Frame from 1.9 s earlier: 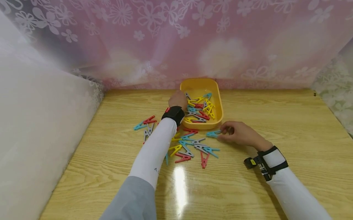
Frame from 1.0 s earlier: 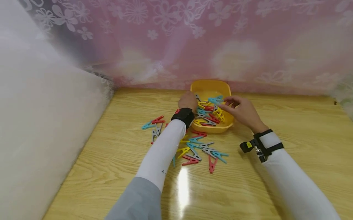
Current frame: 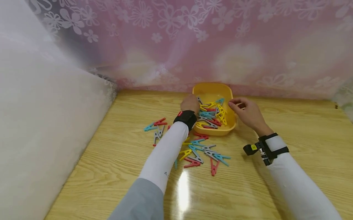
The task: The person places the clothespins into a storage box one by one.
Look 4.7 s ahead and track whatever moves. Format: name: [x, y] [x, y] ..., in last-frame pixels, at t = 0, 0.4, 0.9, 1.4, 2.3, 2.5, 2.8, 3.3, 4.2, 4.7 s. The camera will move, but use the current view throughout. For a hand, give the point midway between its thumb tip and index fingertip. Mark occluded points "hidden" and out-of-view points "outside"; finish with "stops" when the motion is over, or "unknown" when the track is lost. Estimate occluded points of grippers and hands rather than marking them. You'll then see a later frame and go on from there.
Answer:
blue clothespin: [221, 158] [221, 158] [221, 158] [221, 158] [228, 149] [233, 129] [228, 109] hidden hidden hidden
right hand: [231, 103] [232, 102] [238, 110] [238, 135] [236, 150] [241, 134] [235, 115] [222, 108] [232, 99] [231, 102]

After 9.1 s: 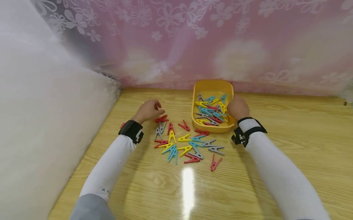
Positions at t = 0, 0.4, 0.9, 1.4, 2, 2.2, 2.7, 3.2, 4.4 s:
red clothespin: [162, 119] [163, 117] [165, 116] [164, 114] [203, 89] [214, 91] hidden hidden hidden
left hand: [166, 110] [168, 117] [169, 118] [170, 111] [209, 92] [218, 94] [207, 93] [176, 103] [164, 121]

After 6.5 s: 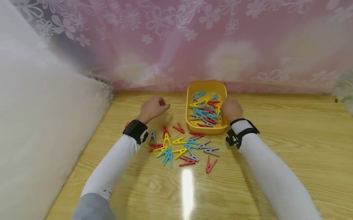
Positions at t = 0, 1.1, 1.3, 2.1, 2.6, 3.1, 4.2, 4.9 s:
grey clothespin: [153, 137] [152, 136] [154, 129] [206, 99] hidden hidden hidden hidden
red clothespin: [179, 128] [179, 128] [179, 128] [179, 128] [179, 128] [179, 128] [179, 128] [194, 101]
left hand: [170, 107] [153, 144] [154, 137] [205, 105] [199, 102] [180, 110] [177, 126] [193, 104]

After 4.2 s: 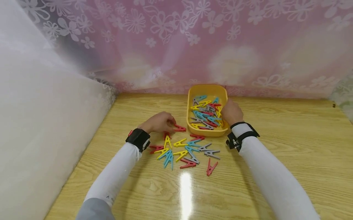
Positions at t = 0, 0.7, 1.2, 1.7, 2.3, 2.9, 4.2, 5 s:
red clothespin: [180, 129] [195, 103] hidden hidden hidden hidden hidden hidden
red clothespin: [167, 134] [167, 134] [167, 134] [167, 134] [165, 131] [165, 126] hidden hidden
left hand: [178, 127] [194, 106] [201, 104] [180, 107] [167, 136] [167, 133] [191, 106] [161, 136]

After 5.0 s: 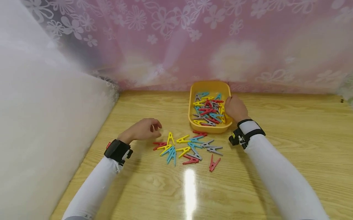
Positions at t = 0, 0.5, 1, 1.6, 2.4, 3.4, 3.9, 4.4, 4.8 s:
red clothespin: [160, 145] [160, 145] [159, 143] [176, 109] hidden hidden hidden hidden hidden
yellow clothespin: [171, 138] [171, 138] [171, 138] [171, 138] [171, 138] [171, 137] [168, 136] [174, 109] [197, 95]
left hand: [164, 133] [159, 147] [157, 146] [173, 113] [190, 101] [172, 142] [170, 143] [174, 117] [197, 104]

